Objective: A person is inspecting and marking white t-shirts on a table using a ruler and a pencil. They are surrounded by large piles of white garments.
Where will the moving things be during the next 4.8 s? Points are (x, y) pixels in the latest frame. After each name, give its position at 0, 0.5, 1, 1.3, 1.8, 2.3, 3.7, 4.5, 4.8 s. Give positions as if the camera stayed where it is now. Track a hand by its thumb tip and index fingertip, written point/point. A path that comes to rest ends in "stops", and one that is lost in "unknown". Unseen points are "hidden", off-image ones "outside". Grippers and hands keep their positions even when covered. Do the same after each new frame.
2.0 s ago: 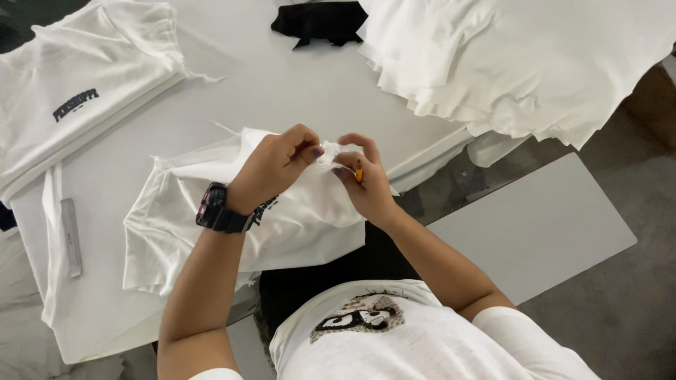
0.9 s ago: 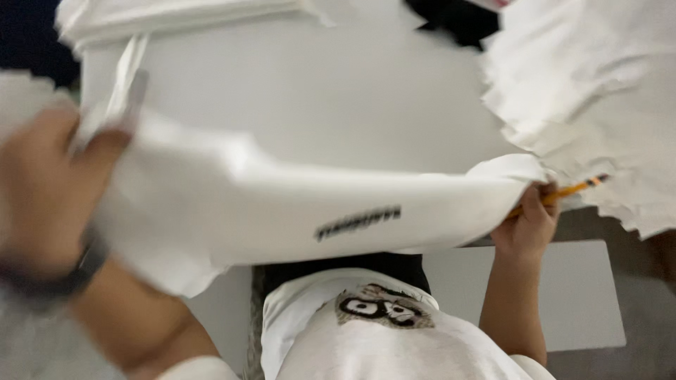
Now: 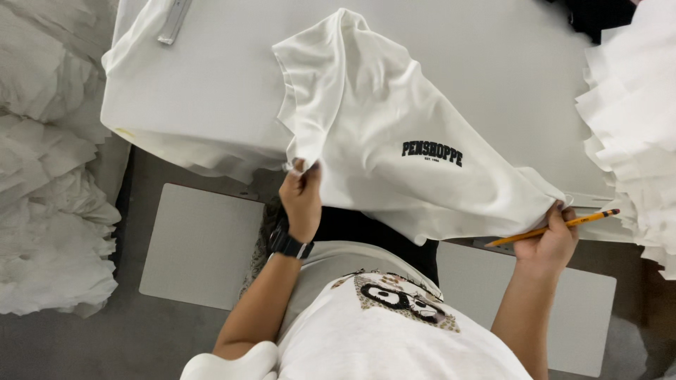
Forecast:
white t-shirt with black logo: (399, 146) (400, 151) (408, 160) (413, 161) (457, 186) (480, 214) outside (404, 104) (397, 106)
yellow pencil: (552, 227) (554, 253) (566, 254) (571, 243) (632, 272) outside outside (617, 145) (583, 118)
left hand: (317, 173)/(319, 169) (307, 176)/(307, 166) (302, 164)/(305, 158) (310, 154)/(313, 165) (296, 122)/(295, 124) (268, 140)/(256, 120) outside (291, 96)/(282, 77) (403, 132)/(401, 92)
right hand: (558, 208)/(558, 224) (558, 232)/(564, 231) (572, 232)/(579, 234) (575, 223)/(584, 225) (641, 250)/(654, 261) outside outside (594, 137)/(593, 130) (552, 127)/(557, 120)

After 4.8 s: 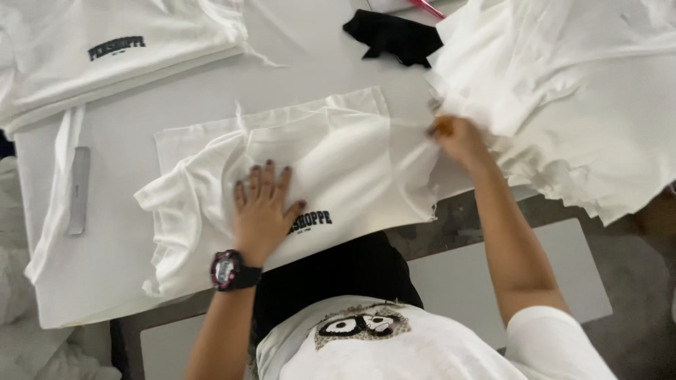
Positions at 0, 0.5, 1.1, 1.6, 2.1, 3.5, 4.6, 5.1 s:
white t-shirt with black logo: (296, 182) (292, 184) (286, 191) (285, 189) (284, 189) (290, 181) (283, 186) (283, 186)
yellow pencil: (443, 126) (382, 127) (389, 128) (393, 145) (406, 106) (411, 120) (432, 110) (516, 134)
small metal ruler: (79, 191) (79, 191) (79, 191) (79, 191) (79, 191) (79, 191) (79, 191) (96, 179)
left hand: (305, 206)/(289, 173) (170, 162)/(163, 171) (367, 163)/(372, 144) (354, 171)/(358, 164) (356, 167)/(360, 149) (173, 150)/(172, 156) (101, 186)/(91, 192) (113, 190)/(96, 191)
right hand: (424, 142)/(427, 133) (375, 141)/(379, 131) (377, 142)/(376, 130) (374, 155)/(372, 149) (394, 123)/(401, 127) (386, 118)/(399, 118) (413, 109)/(430, 99) (511, 112)/(489, 112)

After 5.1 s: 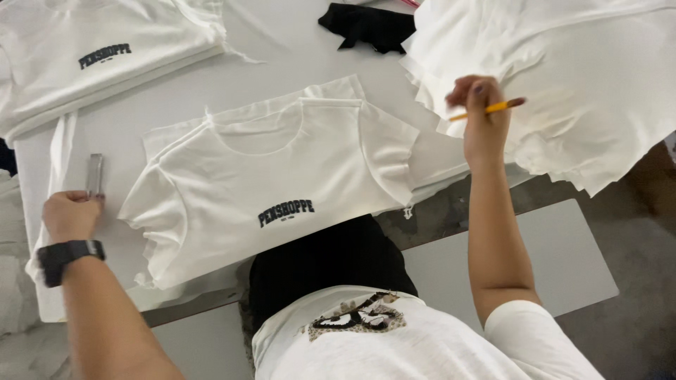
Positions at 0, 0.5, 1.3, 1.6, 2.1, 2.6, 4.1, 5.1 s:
yellow pencil: (487, 110) (400, 159) (415, 132) (416, 131) (414, 134) (477, 116) (459, 116) (406, 144)
small metal ruler: (94, 182) (274, 121) (385, 121) (384, 121) (383, 120) (390, 123) (390, 125) hidden
left hand: (110, 191)/(94, 193) (250, 139)/(263, 130) (384, 154)/(378, 134) (381, 154)/(379, 132) (389, 156)/(392, 133) (401, 162)/(395, 138) (401, 162)/(396, 135) (359, 139)/(360, 116)
right hand: (479, 88)/(460, 92) (387, 145)/(381, 130) (407, 145)/(408, 132) (406, 146)/(406, 133) (402, 143)/(408, 134) (496, 103)/(435, 100) (420, 129)/(426, 128) (396, 123)/(392, 125)

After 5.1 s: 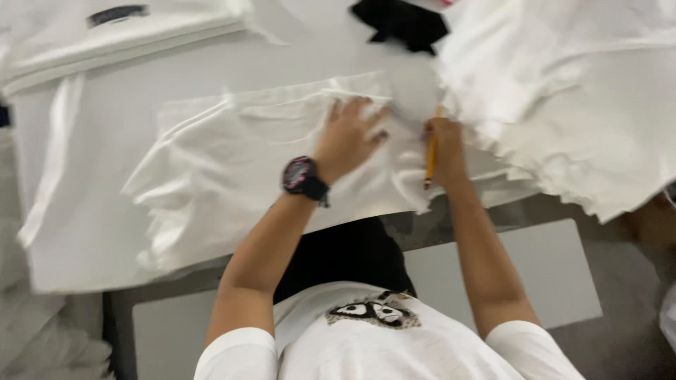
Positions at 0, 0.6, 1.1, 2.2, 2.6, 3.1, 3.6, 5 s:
yellow pencil: (432, 150) (298, 164) (216, 176) (208, 161) (203, 156) (208, 181) (209, 180) (198, 162)
left hand: (387, 139)/(391, 115) (172, 143)/(167, 143) (175, 140)/(165, 139) (163, 137)/(167, 135) (164, 137)/(150, 146) (171, 126)/(166, 133) (175, 132)/(170, 134) (173, 146)/(176, 133)
right hand: (425, 127)/(420, 128) (287, 147)/(280, 145) (200, 172)/(192, 162) (191, 157)/(190, 148) (184, 155)/(185, 143) (188, 177)/(182, 164) (188, 179)/(188, 166) (191, 164)/(187, 145)

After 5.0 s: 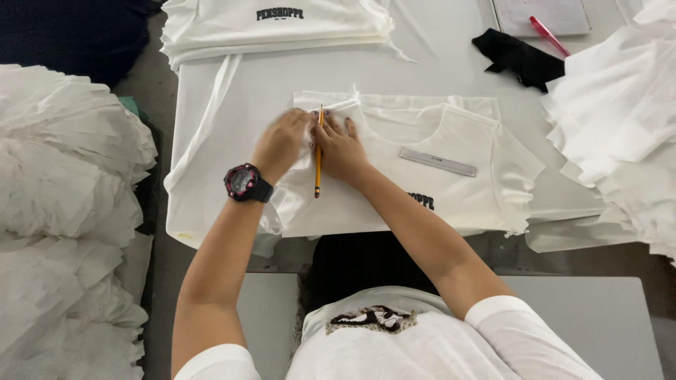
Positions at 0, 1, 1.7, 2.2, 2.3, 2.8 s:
yellow pencil: (319, 152) (441, 171) (288, 160) (302, 177) stops
small metal ruler: (438, 163) (439, 162) (283, 143) (275, 149) stops
left hand: (307, 133)/(314, 122) (322, 171)/(321, 141) (292, 196)/(289, 173) (291, 185)/(288, 166) (292, 184)/(289, 166) (290, 185)/(293, 162)
right hand: (314, 153)/(312, 135) (438, 173)/(441, 162) (287, 161)/(279, 154) (298, 171)/(291, 166) stops

